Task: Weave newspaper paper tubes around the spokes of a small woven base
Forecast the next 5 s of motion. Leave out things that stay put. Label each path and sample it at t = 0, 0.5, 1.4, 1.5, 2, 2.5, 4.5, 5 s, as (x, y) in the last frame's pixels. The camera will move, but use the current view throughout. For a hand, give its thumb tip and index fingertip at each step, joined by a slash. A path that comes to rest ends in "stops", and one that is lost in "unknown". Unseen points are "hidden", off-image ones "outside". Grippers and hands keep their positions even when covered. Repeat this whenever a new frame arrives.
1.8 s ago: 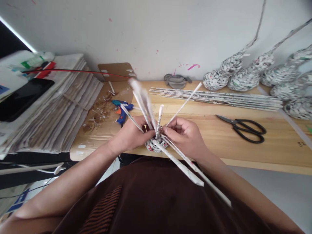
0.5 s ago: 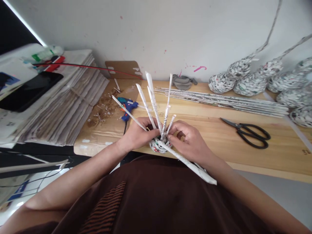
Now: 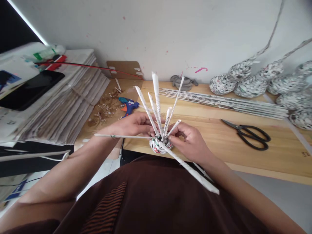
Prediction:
left hand: (158, 133)/(165, 127) (162, 138)/(163, 136) (163, 138)/(163, 138) (164, 138)/(162, 137) (161, 135)/(163, 132) (167, 132)/(167, 132) (164, 138)/(162, 136) (164, 134)/(165, 132)
right hand: (169, 137)/(171, 139) (168, 139)/(169, 142) (176, 139)/(167, 142) (175, 140)/(166, 141) (171, 132)/(170, 132) (170, 126)/(173, 129) (164, 140)/(164, 136) (172, 146)/(166, 142)

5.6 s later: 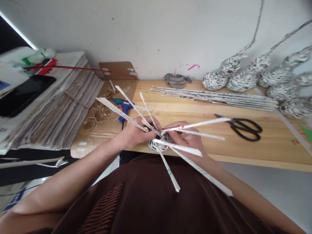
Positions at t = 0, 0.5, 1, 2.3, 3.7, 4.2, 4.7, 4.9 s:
left hand: (158, 134)/(159, 131) (160, 137)/(160, 135) (161, 138)/(160, 137) (166, 138)/(161, 136) (165, 136)/(163, 135) (159, 133)/(162, 134) (159, 131)/(160, 130) (158, 131)/(160, 130)
right hand: (168, 129)/(165, 131) (167, 129)/(167, 133) (163, 128)/(166, 131) (163, 131)/(166, 134) (170, 138)/(174, 144) (165, 141)/(167, 134) (162, 136)/(166, 133) (164, 135)/(165, 136)

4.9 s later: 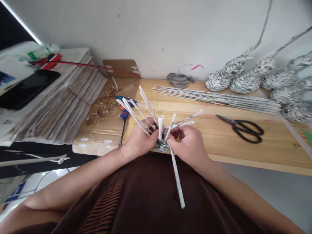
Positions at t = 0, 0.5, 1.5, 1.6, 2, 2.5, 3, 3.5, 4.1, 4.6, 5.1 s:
left hand: (160, 129)/(162, 128) (162, 132)/(162, 133) (157, 138)/(161, 131) (157, 144)/(163, 129) (160, 134)/(159, 133) (164, 135)/(162, 133) (162, 135)/(160, 133) (161, 136)/(161, 131) (161, 136)/(160, 135) (162, 138)/(159, 138) (162, 138)/(160, 138)
right hand: (166, 134)/(167, 134) (165, 132)/(169, 134) (164, 135)/(165, 136) (165, 135)/(166, 137) (164, 135)/(164, 137) (168, 136)/(166, 138) (164, 137)/(166, 139) (165, 135)/(169, 140) (168, 134)/(169, 141) (162, 139)/(168, 141) (167, 138)/(166, 140)

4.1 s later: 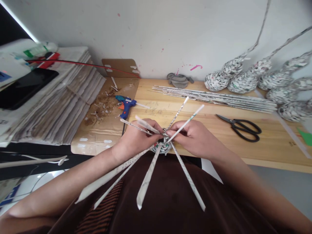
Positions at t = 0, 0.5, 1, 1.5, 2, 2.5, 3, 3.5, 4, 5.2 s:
right hand: (169, 133)/(170, 140) (164, 139)/(169, 140) (168, 138)/(167, 140) (165, 142)/(165, 139) (168, 136)/(168, 134) (176, 133)/(172, 135) (175, 135)/(170, 132) (174, 138)/(170, 135) (169, 133)/(167, 135) (163, 132)/(165, 135)

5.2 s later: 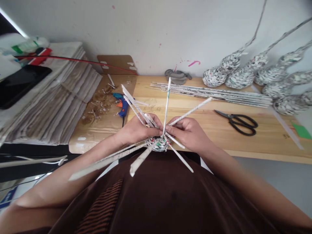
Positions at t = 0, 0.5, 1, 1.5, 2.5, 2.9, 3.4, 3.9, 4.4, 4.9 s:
left hand: (164, 134)/(162, 131) (163, 130)/(159, 128) (156, 115)/(155, 118) (152, 134)/(159, 121) (159, 129)/(159, 125) (163, 128)/(160, 128) (160, 130)/(159, 128) (164, 129)/(157, 128) (164, 128)/(161, 128) (165, 132)/(160, 129)
right hand: (163, 128)/(165, 132) (165, 136)/(166, 137) (168, 128)/(164, 128) (166, 128)/(163, 129) (165, 129)/(162, 129) (166, 130)/(167, 131) (163, 131)/(169, 128) (164, 129)/(165, 130) (167, 124)/(171, 126) (165, 127)/(167, 127)

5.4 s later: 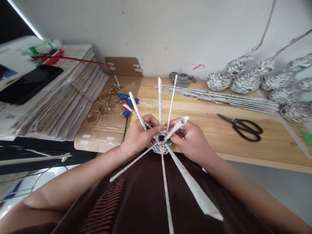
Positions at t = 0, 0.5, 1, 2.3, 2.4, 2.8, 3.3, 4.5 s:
small woven newspaper basket with paper tube spokes: (161, 142) (160, 143) (162, 142) (161, 146) (162, 145) (162, 147) (163, 149) (168, 151)
left hand: (165, 128)/(157, 129) (164, 128)/(156, 129) (153, 135)/(159, 125) (164, 136)/(164, 134) (164, 137)/(163, 134) (164, 137)/(163, 137) (167, 137)/(166, 139) (165, 145)/(175, 144)
right hand: (167, 134)/(167, 129) (170, 135)/(167, 136) (169, 132)/(170, 134) (165, 141)/(166, 140) (166, 140)/(167, 136) (168, 139)/(166, 139) (169, 141)/(169, 145) (170, 131)/(177, 138)

